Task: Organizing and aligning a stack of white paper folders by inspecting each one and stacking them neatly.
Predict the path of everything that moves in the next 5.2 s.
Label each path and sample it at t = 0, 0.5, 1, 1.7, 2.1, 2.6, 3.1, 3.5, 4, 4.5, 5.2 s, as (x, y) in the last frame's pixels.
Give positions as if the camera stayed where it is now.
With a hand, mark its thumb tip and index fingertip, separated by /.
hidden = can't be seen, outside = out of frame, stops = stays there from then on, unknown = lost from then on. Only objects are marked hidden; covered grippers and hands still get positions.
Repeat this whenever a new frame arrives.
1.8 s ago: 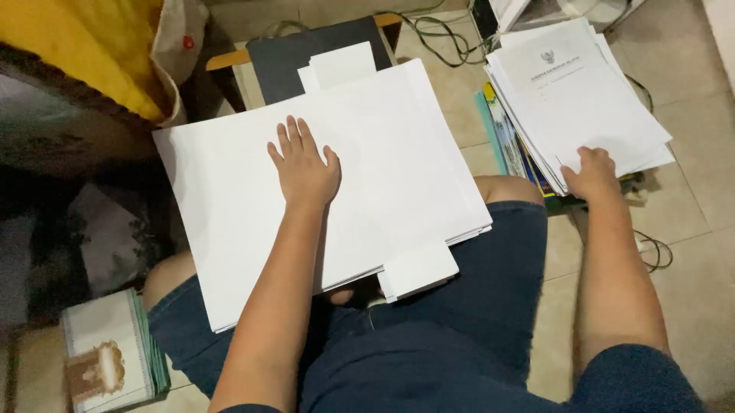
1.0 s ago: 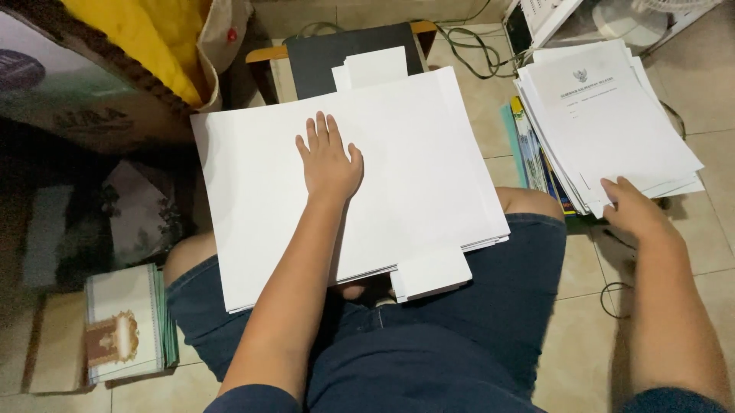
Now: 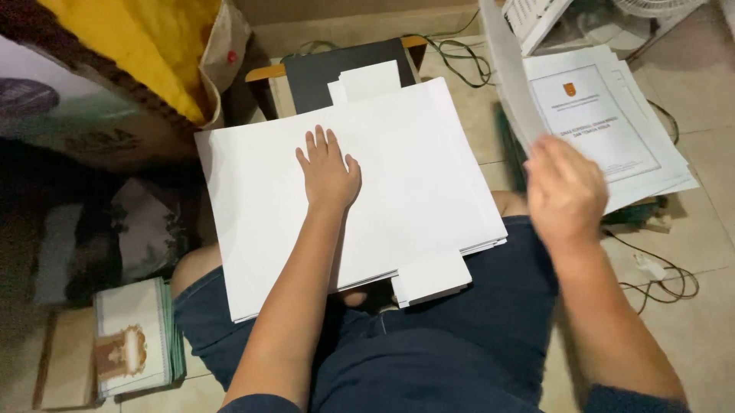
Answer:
white folder with black eagle emblem: (517, 86) (430, 166) (418, 159) (408, 180) (407, 179) (406, 182) (345, 194) (350, 203) (347, 198) stops
left hand: (347, 160)/(326, 135) (363, 163)/(351, 140) (351, 162)/(349, 143) (353, 195)/(338, 163) (355, 197)/(339, 164) (355, 198)/(340, 165) (316, 178)/(316, 156) (197, 184)/(196, 171) (322, 176)/(311, 148) (311, 174)/(303, 147) (312, 171)/(302, 146)
right hand: (534, 161)/(531, 150) (480, 196)/(504, 179) (485, 197)/(492, 168) (476, 206)/(481, 179) (476, 206)/(482, 181) (491, 180)/(460, 169) (350, 216)/(346, 191) (362, 228)/(344, 196) (333, 175)/(325, 148) (338, 194)/(331, 168) (316, 164)/(318, 137)

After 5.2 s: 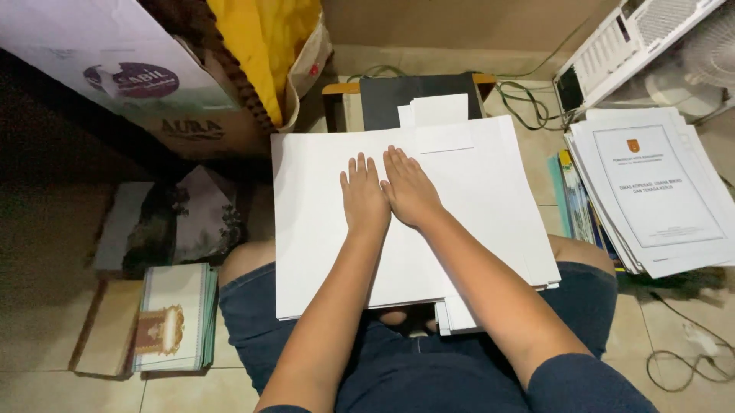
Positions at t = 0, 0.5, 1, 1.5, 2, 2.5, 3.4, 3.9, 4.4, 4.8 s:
left hand: (376, 186)/(370, 161) (375, 193)/(373, 162) (368, 186)/(370, 162) (424, 255)/(412, 226) (413, 152)/(398, 133) (415, 188)/(399, 165) (416, 190)/(402, 165) (424, 192)/(408, 166) stops
right hand: (383, 180)/(386, 155) (388, 194)/(389, 167) (398, 183)/(405, 159) (444, 194)/(453, 171) (447, 193)/(455, 171) (464, 198)/(468, 176) (545, 260)/(527, 228) (483, 173)/(493, 151) (507, 232)/(514, 207) (478, 134)/(485, 115)

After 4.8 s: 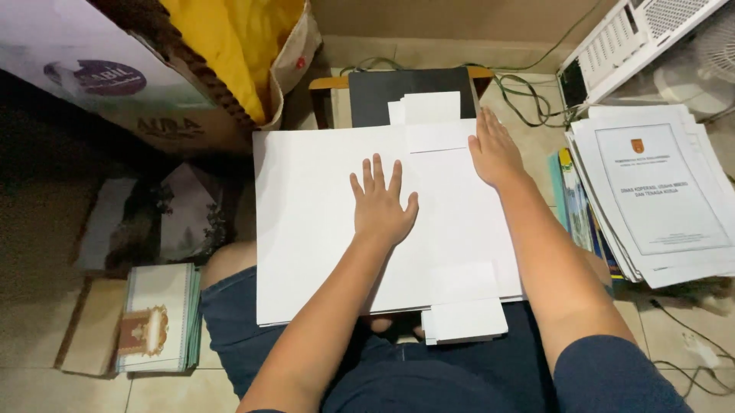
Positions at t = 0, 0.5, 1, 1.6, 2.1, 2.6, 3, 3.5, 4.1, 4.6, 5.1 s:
white folder with black eagle emblem: (381, 218) (385, 218) (389, 220) (392, 221) (392, 218) (391, 218) (392, 219) (392, 222) (396, 215) (399, 217) (394, 220)
left hand: (414, 194)/(396, 166) (412, 191)/(393, 165) (412, 192)/(393, 164) (412, 194)/(393, 166) (411, 194)/(395, 167) (409, 194)/(392, 167) (409, 193)/(387, 166) (405, 192)/(382, 165) (396, 142)/(380, 123) (397, 215)/(389, 190) (392, 182)/(383, 158)
right hand: (472, 133)/(481, 111) (480, 250)/(489, 199) (427, 332)/(418, 250) (436, 170)/(461, 150) (424, 159)/(448, 112) (407, 123)/(424, 105) (448, 133)/(473, 114) (420, 237)/(440, 206) (454, 149)/(483, 136) (452, 162)/(480, 145) (480, 226)/(497, 200)

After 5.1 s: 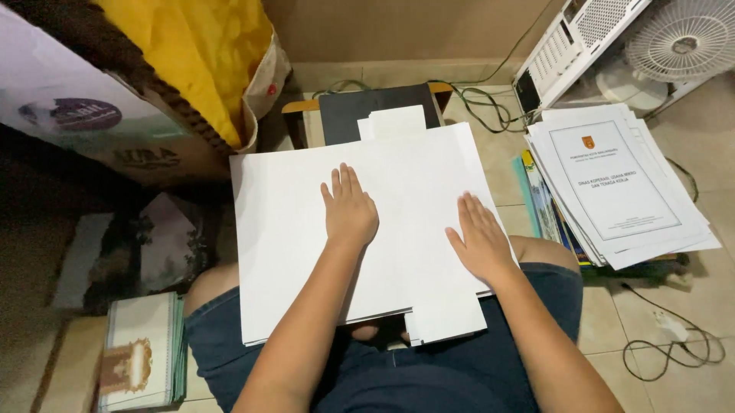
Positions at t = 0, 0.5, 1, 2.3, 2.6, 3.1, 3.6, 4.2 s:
left hand: (362, 194)/(351, 172) (356, 195)/(348, 171) (332, 191)/(331, 165) (363, 192)/(362, 174) (366, 191)/(360, 171) (376, 195)/(355, 172) (373, 164)/(349, 145) (381, 201)/(367, 181)
right hand: (448, 227)/(462, 201) (427, 155)/(447, 135) (355, 203)/(346, 173) (401, 140)/(431, 119) (447, 191)/(467, 167) (426, 160)/(447, 138) (423, 185)/(450, 166) (422, 183)/(449, 165)

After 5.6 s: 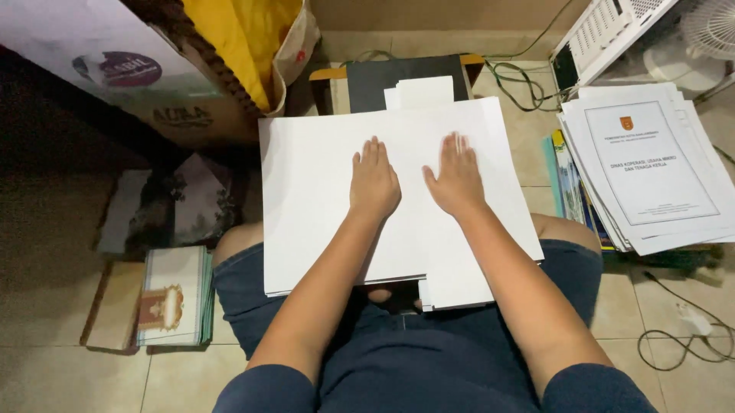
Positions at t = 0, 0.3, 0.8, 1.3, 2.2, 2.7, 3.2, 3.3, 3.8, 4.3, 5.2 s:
left hand: (386, 167)/(380, 146) (376, 154)/(365, 138) (380, 165)/(372, 143) (382, 164)/(375, 143) (394, 129)/(378, 114) (407, 181)/(392, 159) (401, 147)/(388, 125) (402, 170)/(391, 149) (398, 200)/(393, 175) (391, 195)/(380, 167) (392, 180)/(377, 153)
right hand: (425, 165)/(448, 141) (377, 179)/(372, 147) (453, 127)/(481, 109) (396, 124)/(414, 101) (441, 151)/(470, 132) (439, 144)/(468, 127) (442, 148)/(470, 129) (440, 147)/(469, 129) (476, 227)/(502, 205) (459, 210)/(481, 186) (609, 215)/(618, 210)

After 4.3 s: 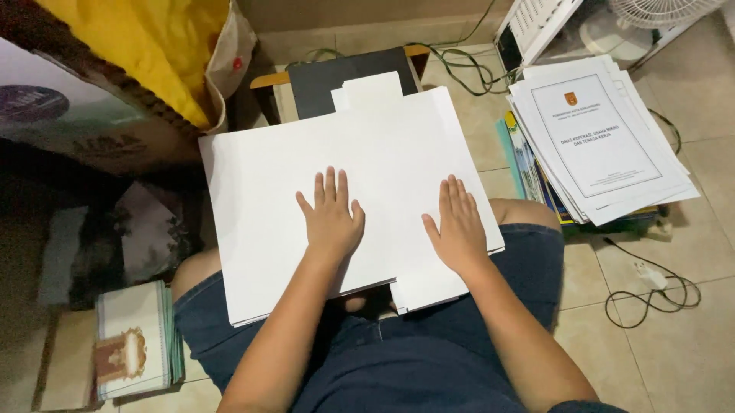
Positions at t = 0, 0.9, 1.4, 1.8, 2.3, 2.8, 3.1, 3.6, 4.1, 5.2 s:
white folder with orange crest and border: (595, 140) (597, 142) (598, 138) (560, 120) (431, 192) (434, 191) (424, 194) (412, 185) (408, 187) (339, 204)
left hand: (355, 204)/(341, 175) (355, 188)/(337, 161) (355, 186)/(335, 158) (354, 187)/(336, 158) (359, 191)/(345, 165) (355, 189)/(342, 165) (352, 189)/(342, 166) (360, 191)/(346, 165) (362, 192)/(345, 169) (261, 184)/(248, 171)
right hand: (425, 212)/(445, 185) (572, 197)/(581, 192) (600, 185)/(603, 188) (576, 167)/(575, 163) (456, 225)/(477, 206) (480, 244)/(514, 223) (483, 242)/(499, 214) (483, 220)/(485, 199) (481, 224)/(482, 199) (356, 223)/(357, 195)

